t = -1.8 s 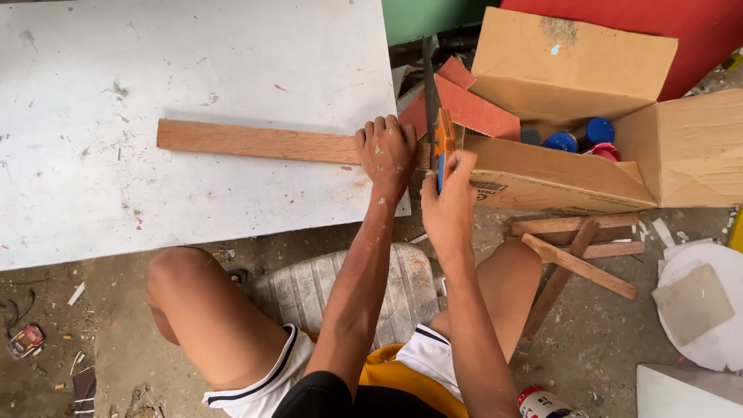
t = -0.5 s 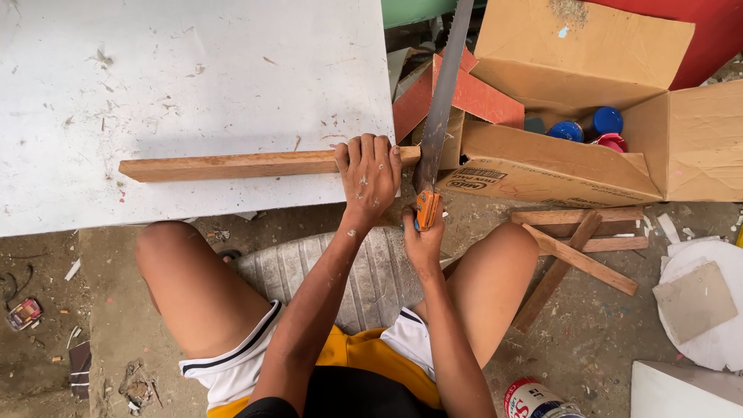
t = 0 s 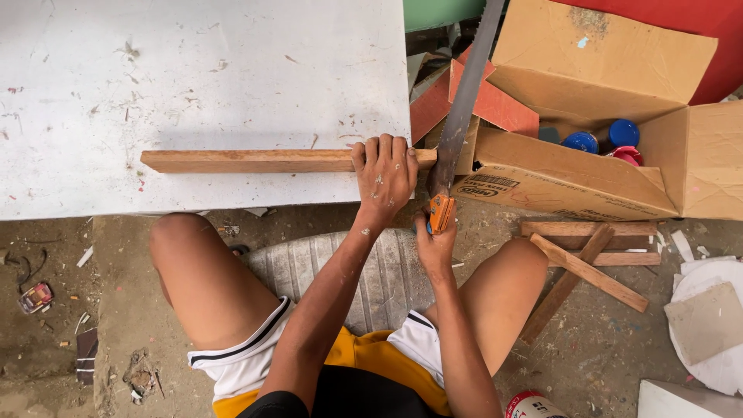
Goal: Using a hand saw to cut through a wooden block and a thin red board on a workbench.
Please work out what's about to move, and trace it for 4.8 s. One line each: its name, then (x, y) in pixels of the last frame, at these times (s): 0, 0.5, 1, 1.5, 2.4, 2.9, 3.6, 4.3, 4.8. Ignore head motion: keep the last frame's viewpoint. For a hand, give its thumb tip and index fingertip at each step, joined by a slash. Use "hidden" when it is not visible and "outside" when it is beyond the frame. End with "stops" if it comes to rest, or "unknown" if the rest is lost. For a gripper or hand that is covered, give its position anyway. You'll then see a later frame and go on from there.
hand saw with orange and blue handle: (457, 122) (450, 113) (439, 170) (445, 200) (454, 253) (430, 116) (431, 113) (431, 110) (438, 206)
long brown wooden block: (290, 160) (289, 152) (288, 145) (287, 144) (286, 146) (286, 148) (287, 143) stops
left hand: (410, 148)/(400, 153) (408, 132)/(399, 138) (393, 125)/(391, 129) (397, 118)/(392, 124) (401, 126)/(393, 128) (402, 130)/(393, 130) (401, 123)/(393, 128) (402, 119)/(397, 121) (397, 117)/(393, 122)
right hand: (423, 212)/(429, 202) (426, 209)/(435, 204) (440, 260)/(467, 224) (450, 287)/(480, 249) (457, 313)/(485, 274) (432, 200)/(454, 158) (424, 220)/(454, 179) (431, 195)/(448, 158) (435, 299)/(458, 267)

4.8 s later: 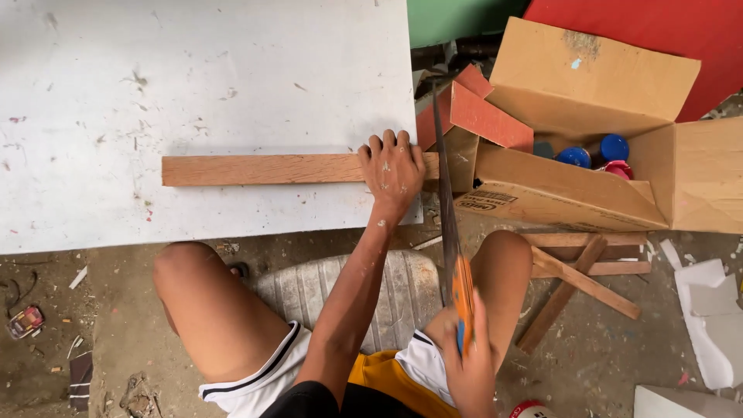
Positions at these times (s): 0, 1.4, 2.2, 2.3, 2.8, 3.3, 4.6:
hand saw with orange and blue handle: (450, 232) (486, 236) (451, 131) (449, 131) (461, 159) (441, 127) (438, 138)
long brown wooden block: (300, 168) (296, 158) (299, 146) (298, 147) (296, 146) (296, 158) (297, 147)
left hand: (408, 146)/(404, 150) (401, 113)/(399, 120) (408, 130)/(404, 135) (408, 130)/(404, 134) (406, 130)/(404, 134) (407, 128)/(402, 131) (409, 135)/(405, 136)
right hand: (451, 325)/(472, 292) (516, 322)/(530, 264) (470, 195)/(475, 157) (463, 180)/(472, 141) (498, 205)/(510, 162) (450, 198)/(463, 169) (448, 196)/(459, 157)

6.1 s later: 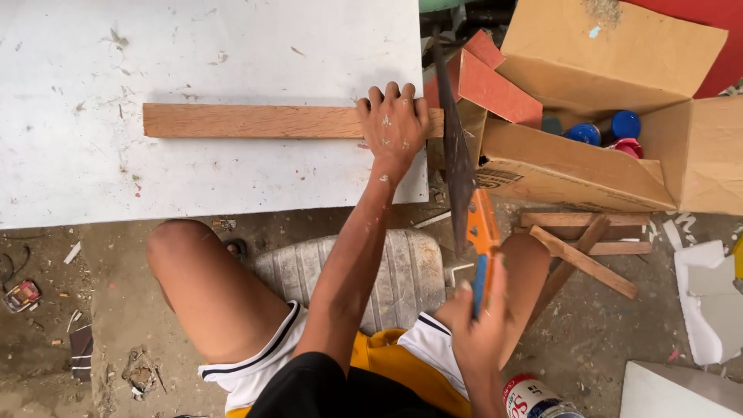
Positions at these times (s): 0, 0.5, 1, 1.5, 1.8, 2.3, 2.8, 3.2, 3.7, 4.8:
hand saw with orange and blue handle: (463, 186) (453, 103) (472, 156) (528, 202) (500, 210) (464, 232) (459, 214) (456, 226) (471, 229) (480, 232)
long brown wooden block: (293, 122) (292, 127) (298, 124) (313, 138) (318, 138) (399, 293) hidden hidden (471, 72) outside
left hand: (415, 103)/(410, 105) (418, 100)/(410, 101) (418, 100)/(409, 103) (436, 128)/(410, 122) (429, 204)/(408, 162) (461, 85)/(420, 127) unknown
right hand: (464, 287)/(494, 257) (446, 153)/(456, 104) (491, 206)/(512, 177) (494, 291)/(488, 320) (485, 275)/(484, 291) (462, 276)/(464, 303) (460, 264)/(467, 292) (458, 272)/(467, 297) (463, 277)/(469, 301) (472, 269)/(475, 287)

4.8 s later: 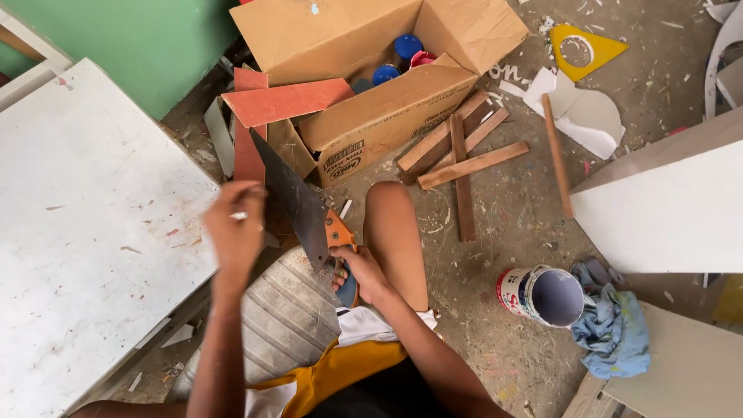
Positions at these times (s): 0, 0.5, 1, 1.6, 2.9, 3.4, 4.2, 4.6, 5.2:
hand saw with orange and blue handle: (308, 221) (311, 218) (312, 88) (319, 63) (296, 98) (254, 105) (198, 115) (189, 122) (186, 129)
thin red board: (287, 101) (287, 101) (287, 101) (276, 103) (149, 235) (171, 237) (203, 275) (205, 282) (209, 283)
left hand: (253, 193)/(260, 184) (198, 223)/(188, 216) (224, 189)/(221, 182) (236, 118)/(232, 122) (191, 248)/(137, 206) (207, 215)/(141, 222) (214, 174)/(203, 177) (191, 158)/(170, 140) (191, 157)/(170, 140)
right hand: (326, 251)/(341, 261) (323, 255)/(336, 264) (336, 129)/(347, 143) (338, 107)/(349, 127) (322, 129)/(332, 146) (288, 141)/(297, 158) (250, 165)/(258, 171) (241, 164)/(252, 172) (238, 167)/(248, 181)

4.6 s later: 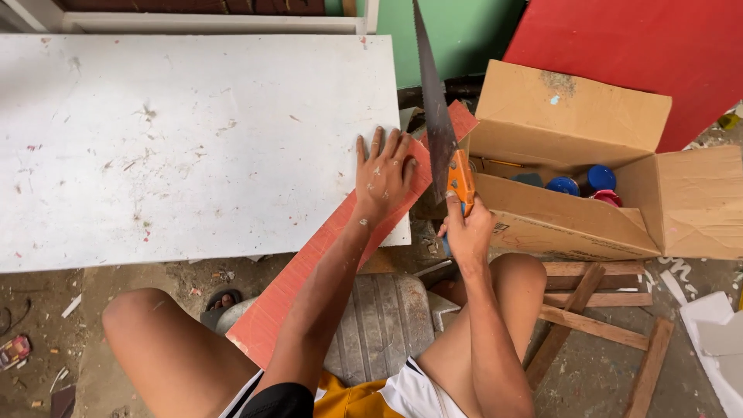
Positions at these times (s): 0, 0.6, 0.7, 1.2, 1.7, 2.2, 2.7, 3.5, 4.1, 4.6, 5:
hand saw with orange and blue handle: (442, 137) (437, 141) (436, 141) (437, 158) (432, 169) (440, 193) (442, 188) (437, 171) (433, 165) (437, 176) (435, 163)
right hand: (451, 195)/(449, 205) (448, 196)/(444, 211) (448, 195)/(446, 209) (448, 208)/(447, 223) (448, 212)/(447, 226) (461, 236)/(463, 255) (464, 228)/(464, 247) (458, 207)/(456, 225) (455, 202)/(454, 218) (463, 217)/(461, 234) (456, 195)/(454, 210)

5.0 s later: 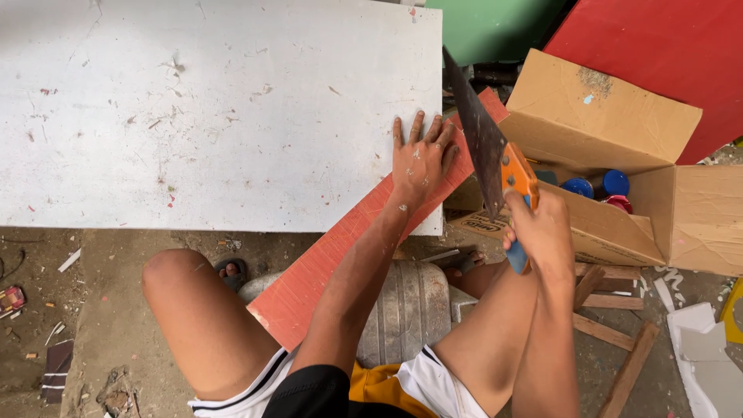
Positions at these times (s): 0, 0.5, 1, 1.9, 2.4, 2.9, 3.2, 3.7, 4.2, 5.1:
hand saw with orange and blue handle: (490, 157) (490, 161) (487, 140) (496, 158) (489, 159) (490, 164) (492, 172) (492, 175) (508, 171) (501, 141)
right hand: (508, 192)/(503, 208) (508, 197)/(504, 213) (503, 176)/(497, 192) (512, 198)/(505, 218) (505, 197)/(498, 215) (505, 204)/(497, 221) (504, 213)/(499, 229) (510, 214)/(503, 230) (527, 190)/(525, 207) (523, 165)/(517, 180)

